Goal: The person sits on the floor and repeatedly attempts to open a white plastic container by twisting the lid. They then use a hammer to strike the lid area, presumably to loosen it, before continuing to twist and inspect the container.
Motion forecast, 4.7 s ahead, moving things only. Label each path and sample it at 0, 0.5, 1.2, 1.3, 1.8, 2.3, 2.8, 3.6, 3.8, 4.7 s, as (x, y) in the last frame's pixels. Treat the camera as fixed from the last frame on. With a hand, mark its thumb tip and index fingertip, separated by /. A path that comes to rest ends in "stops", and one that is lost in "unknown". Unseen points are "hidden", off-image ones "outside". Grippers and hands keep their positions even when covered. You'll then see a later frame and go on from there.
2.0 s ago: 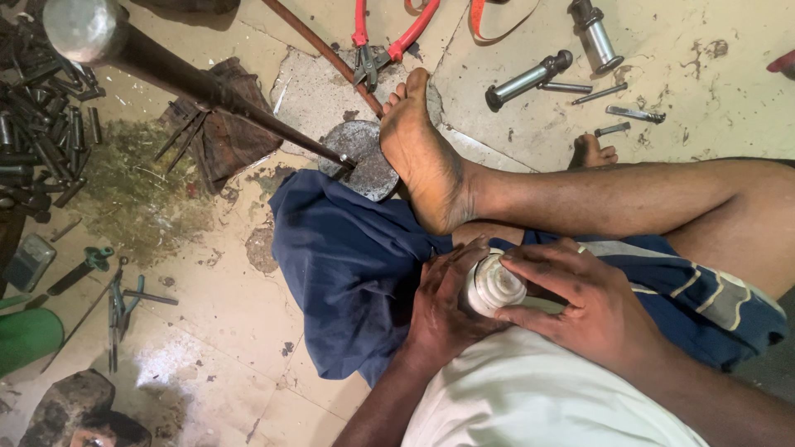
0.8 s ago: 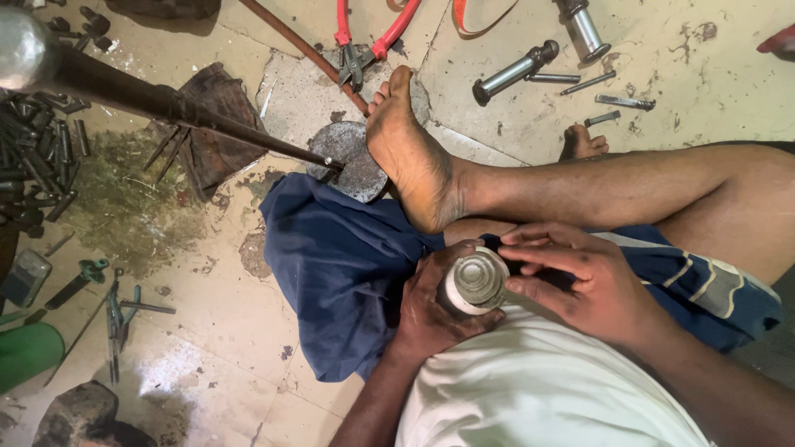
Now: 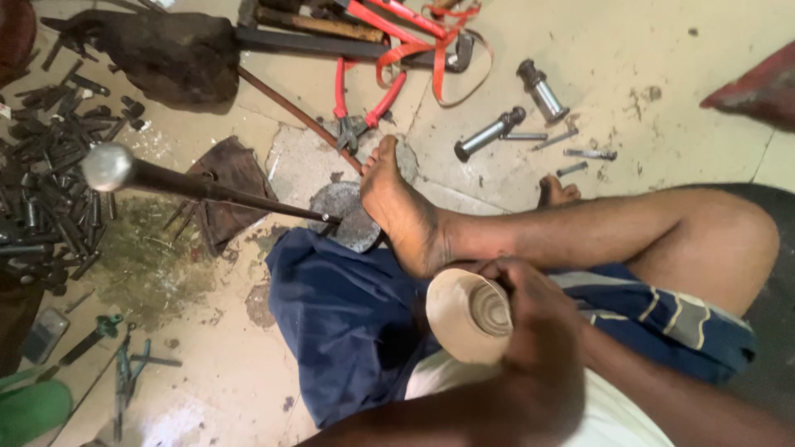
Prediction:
white cylindrical container: (470, 315) (414, 300) (475, 305) (497, 294) (473, 287) (475, 316) (436, 314) (475, 320) (483, 321) (481, 333)
white ridged domed lid: hidden hidden (484, 307) (505, 296) (514, 285) (501, 307) (553, 338) (556, 287) (503, 309) (495, 326)
left hand: (522, 331)/(502, 281) (506, 297)/(466, 278) (486, 334)/(464, 290) (511, 337)/(492, 255) (509, 343)/(486, 246) (492, 337)/(474, 290) (440, 350)/(440, 282) (477, 351)/(468, 285) (492, 356)/(478, 288) (498, 365)/(479, 297)
right hand: (477, 280)/(468, 261) (502, 261)/(464, 249) (477, 311)/(457, 271) (489, 319)/(464, 282) (496, 284)/(480, 270) (514, 325)/(499, 317) (544, 330)/(528, 326) (565, 309)/(550, 273) (512, 338)/(500, 286) (508, 359)/(498, 296)

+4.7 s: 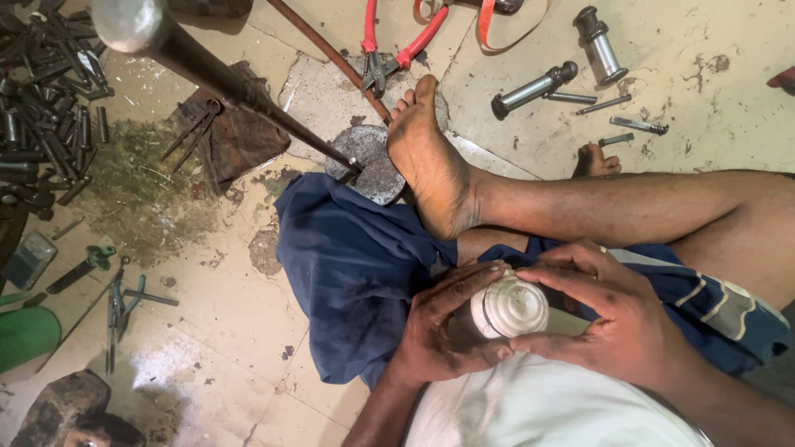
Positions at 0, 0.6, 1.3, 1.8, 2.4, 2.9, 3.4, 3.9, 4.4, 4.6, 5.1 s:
white ridged domed lid: (514, 307) (513, 310) (509, 305) (499, 297) (493, 296) (490, 303) (483, 305) (489, 306) (495, 310) (502, 309) (508, 311)
left hand: (511, 353)/(497, 271) (505, 347)/(495, 271) (504, 344)/(496, 268) (486, 330)/(485, 267) (477, 328)/(484, 262) (498, 343)/(485, 263) (497, 344)/(485, 269) (499, 345)/(489, 273) (507, 355)/(495, 270) (512, 358)/(495, 265) (520, 367)/(489, 261)
right hand: (524, 348)/(523, 272) (518, 351)/(519, 277) (515, 345)/(519, 277) (522, 358)/(518, 268) (508, 344)/(511, 271) (509, 353)/(511, 273) (509, 352)/(511, 277) (511, 352)/(512, 281) (522, 352)/(524, 285) (526, 346)/(526, 284) (536, 347)/(530, 280)

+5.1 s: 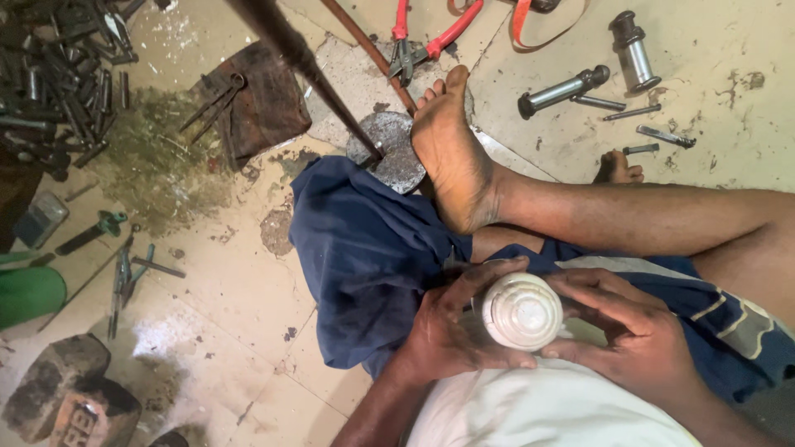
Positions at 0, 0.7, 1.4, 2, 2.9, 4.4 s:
white cylindrical container: (509, 312) (507, 311) (507, 308) (505, 301) (520, 284) (519, 313)
white ridged domed lid: (524, 312) (528, 316) (524, 313) (516, 300) (525, 314) (542, 312)
left hand: (532, 368)/(510, 260) (538, 365)/(519, 276) (535, 356)/(516, 274) (529, 344)/(508, 255) (543, 364)/(510, 258) (553, 372)/(518, 258)
right hand: (549, 351)/(549, 283) (557, 358)/(553, 292) (554, 349)/(551, 290) (550, 337)/(547, 279) (560, 350)/(567, 289) (551, 354)/(591, 248)

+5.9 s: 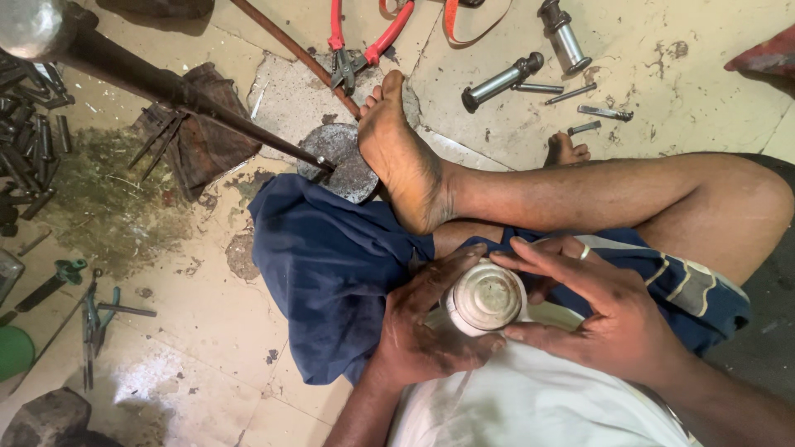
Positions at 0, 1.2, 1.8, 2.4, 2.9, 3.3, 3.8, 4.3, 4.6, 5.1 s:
white ridged domed lid: (488, 296) (483, 302) (485, 298) (481, 300) (482, 302) (489, 309) (494, 322) (490, 323) (485, 305) (489, 295)
left hand: (499, 341)/(472, 255) (488, 336)/(470, 263) (487, 336)/(469, 255) (487, 335)/(464, 266) (489, 337)/(462, 261) (498, 346)/(469, 267) (503, 368)/(476, 276) (502, 365)/(478, 280) (500, 349)/(469, 260) (501, 346)/(462, 232)
right hand: (514, 337)/(517, 238) (513, 341)/(517, 245) (512, 337)/(520, 244) (511, 336)/(519, 242) (510, 338)/(517, 244) (518, 342)/(524, 248) (527, 344)/(534, 257) (519, 349)/(528, 261) (520, 340)/(506, 269) (518, 342)/(480, 273)

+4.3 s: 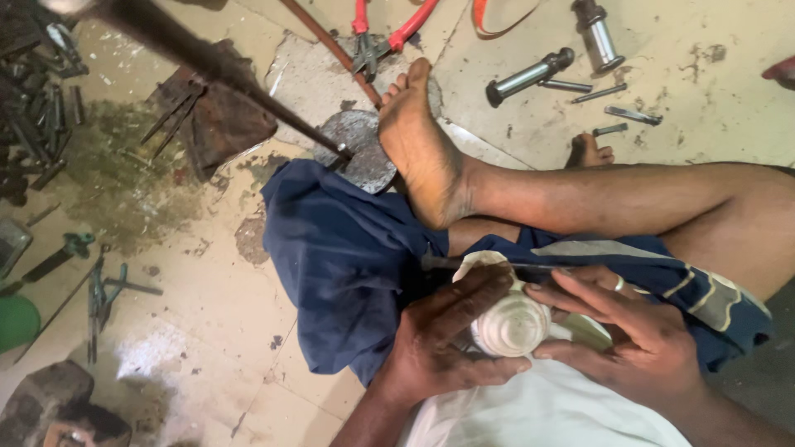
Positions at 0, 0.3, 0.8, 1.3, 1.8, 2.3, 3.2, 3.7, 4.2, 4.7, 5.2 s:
white cylindrical container: (496, 310) (502, 305) (504, 307) (501, 303) (496, 291) (500, 289) (496, 292) stops
white ridged domed lid: (513, 325) (511, 307) (514, 296) (519, 290) (513, 277) (516, 275) (514, 284) (520, 289) (523, 284) (518, 287) (516, 292)
left hand: (524, 369)/(505, 282) (522, 352)/(497, 260) (523, 350)/(488, 230) (520, 350)/(488, 230) (509, 323)/(496, 239) (515, 336)/(499, 237) (520, 337)/(496, 242) (519, 353)/(498, 250) (519, 350)/(495, 247) (522, 350)/(495, 241) (523, 344)/(495, 244)
right hand: (541, 354)/(558, 265) (544, 345)/(537, 272) (540, 346)/(506, 274) (541, 329)/(516, 252) (533, 314)/(516, 245) (516, 311)/(522, 239) (536, 313)/(524, 271) (524, 331)/(523, 260) (532, 321)/(529, 265) (523, 322)/(521, 255) (520, 330)/(526, 246)

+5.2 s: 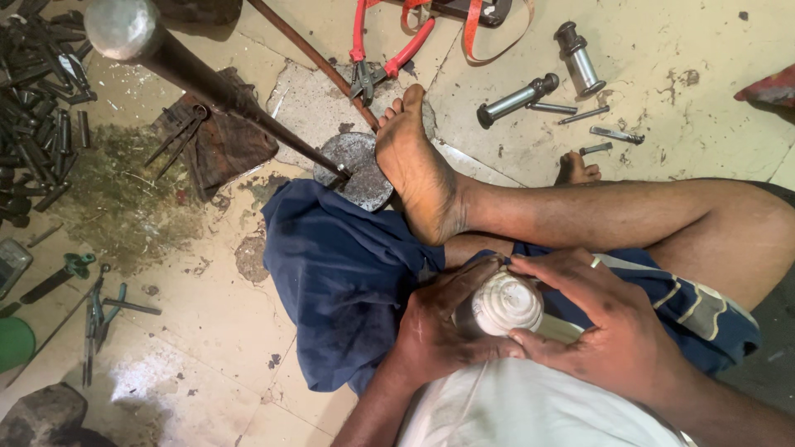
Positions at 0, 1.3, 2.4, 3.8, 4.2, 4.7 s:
left hand: (519, 356)/(489, 258) (508, 356)/(493, 266) (496, 340)/(484, 266) (502, 361)/(496, 276) stops
right hand: (515, 341)/(518, 260) (518, 344)/(527, 252) (528, 343)/(521, 262) (518, 354)/(515, 283) (519, 352)/(522, 278) (518, 356)/(519, 284)

